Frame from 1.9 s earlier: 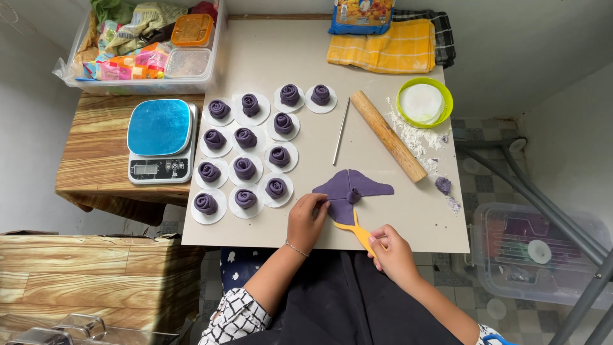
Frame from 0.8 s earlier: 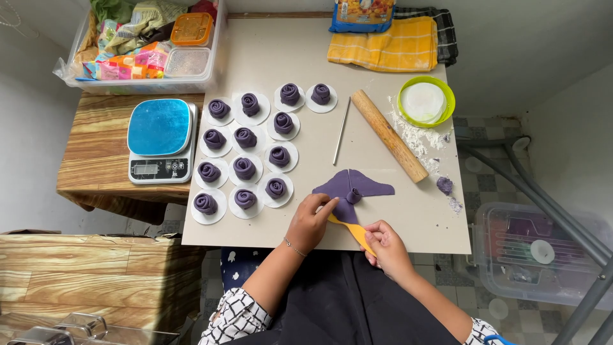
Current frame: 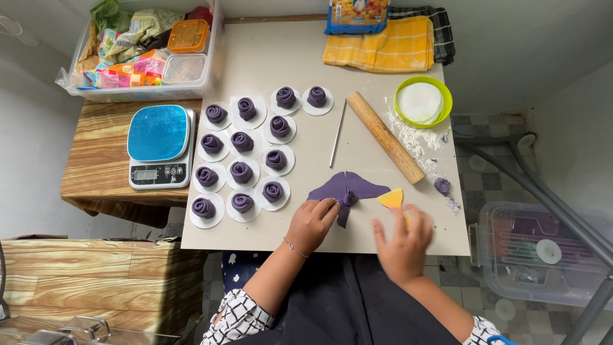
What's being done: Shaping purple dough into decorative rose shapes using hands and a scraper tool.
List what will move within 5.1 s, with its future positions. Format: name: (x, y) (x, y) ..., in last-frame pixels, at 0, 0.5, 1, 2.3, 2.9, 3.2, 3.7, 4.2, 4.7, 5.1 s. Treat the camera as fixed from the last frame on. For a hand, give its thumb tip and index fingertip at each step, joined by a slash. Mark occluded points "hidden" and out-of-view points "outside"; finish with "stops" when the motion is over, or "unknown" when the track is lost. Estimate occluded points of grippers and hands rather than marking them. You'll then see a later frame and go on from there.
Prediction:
yellow plastic scraper: (400, 211) (401, 215) (401, 215) (401, 215) (401, 215) (401, 215) (397, 205) (416, 217) (421, 213) (423, 207)
left hand: (333, 205)/(335, 208) (329, 207)/(332, 207) (337, 217)/(341, 218) (322, 225)/(325, 223) (310, 226)/(313, 225) (351, 245)/(348, 216) (359, 249)/(354, 214) (355, 255)/(357, 224) (337, 217)/(338, 204) (342, 196)/(346, 178)
right hand: (376, 220)/(394, 209) (351, 218)/(348, 211) (364, 215)/(361, 215) (362, 226)/(356, 225) (361, 233)/(360, 232) (352, 248)/(348, 226) (395, 226)/(398, 210) (422, 231)/(423, 221) (430, 222)/(433, 216) (439, 219)/(439, 205)

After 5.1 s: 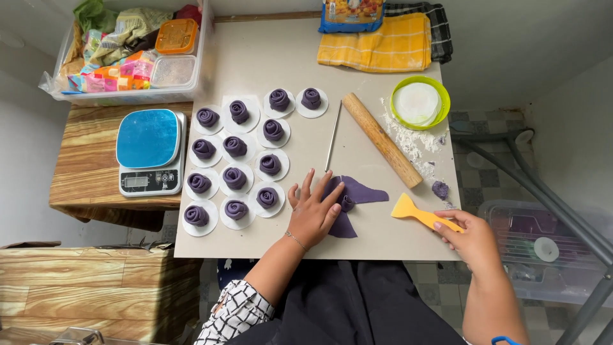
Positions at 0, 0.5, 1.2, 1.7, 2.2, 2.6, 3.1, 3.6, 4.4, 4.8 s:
yellow plastic scraper: (421, 215) (407, 208) (394, 201) (389, 194) (387, 194) (385, 190) (386, 193) (389, 205) (392, 203) (396, 194)
left hand: (339, 204)/(342, 186) (340, 205)/(341, 187) (336, 202)/(340, 185) (334, 200)/(337, 185) (334, 201)/(337, 186) (331, 191)/(333, 184) (344, 186)/(345, 179) (352, 188)/(351, 182) (366, 199)/(365, 190) (362, 195)/(366, 192)
right hand: (438, 228)/(438, 213) (423, 217)/(421, 204) (400, 205)/(397, 193) (395, 199)/(390, 189) (391, 194)/(385, 186) (390, 190)/(384, 183) (391, 193)/(387, 188) (394, 209)/(395, 200) (393, 214)/(391, 208) (406, 209)/(401, 203)

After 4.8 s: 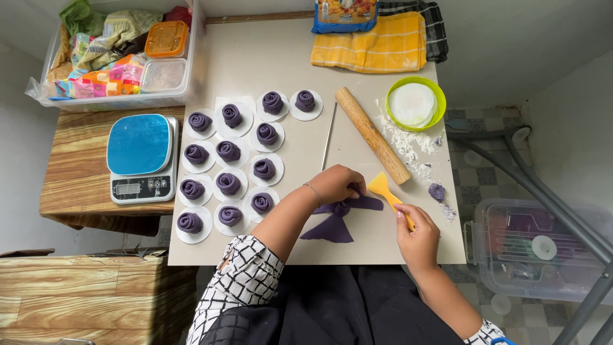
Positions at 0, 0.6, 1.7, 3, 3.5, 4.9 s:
yellow plastic scraper: (390, 198) (386, 198) (386, 198) (397, 201) (402, 219) (402, 219)
thin metal rod: (329, 137) (329, 137) (329, 137) (329, 137) (329, 137) (328, 193)
left hand: (357, 198)/(361, 194) (356, 198)/(362, 195) (360, 186)/(363, 183) (324, 180)/(330, 170) (333, 248)/(330, 218) (320, 251)/(306, 223)
right hand: (401, 211)/(396, 205) (364, 207)/(370, 192) (380, 217)/(385, 223) (400, 212)/(413, 205) (363, 177)/(368, 176) (351, 179)/(350, 183)

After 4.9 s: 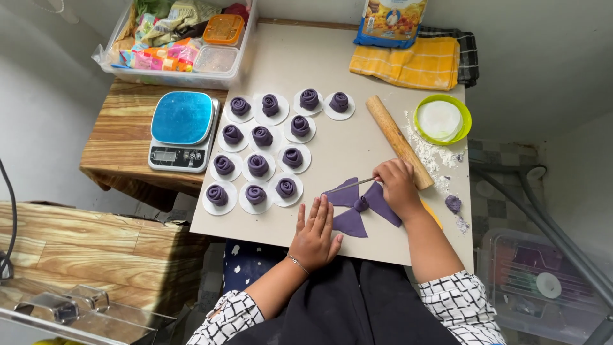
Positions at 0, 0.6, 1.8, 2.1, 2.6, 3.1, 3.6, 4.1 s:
thin metal rod: (352, 185) (361, 194) (360, 197) (358, 195) (357, 197) (357, 199) (356, 196) (358, 194)
left hand: (342, 234)/(333, 205) (358, 235)/(353, 211) (360, 237)/(356, 213) (363, 237)/(353, 208) (361, 240)/(357, 215) (359, 239)/(355, 214) (362, 235)/(354, 210) (375, 235)/(355, 207)
right hand: (376, 176)/(375, 179) (373, 183)/(369, 189) (379, 186)/(370, 195) (381, 184)/(369, 192) (383, 185)/(370, 193) (382, 189)/(370, 191) (381, 190)/(370, 191) (378, 193)/(365, 187)

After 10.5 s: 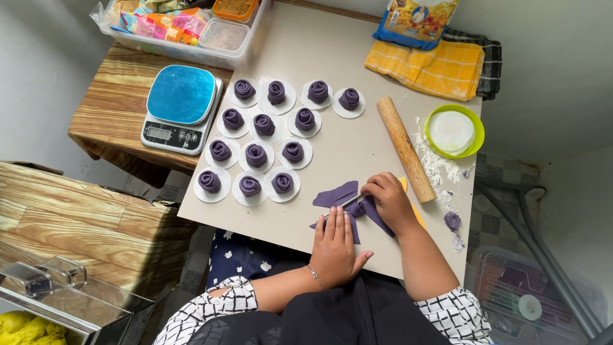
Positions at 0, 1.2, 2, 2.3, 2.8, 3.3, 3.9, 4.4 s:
thin metal rod: (348, 202) (347, 196) (346, 194) (346, 193) (343, 192) (342, 191) (346, 198) (342, 193)
left hand: (374, 251)/(348, 215) (372, 245)/(345, 209) (374, 241)/(342, 203) unknown
right hand: (370, 189)/(363, 192) (380, 198)/(362, 187) (374, 198)/(358, 184) (370, 197)/(356, 184) (363, 194)/(353, 179) (363, 192)/(351, 177) (371, 198)/(360, 191) (363, 197)/(349, 183)

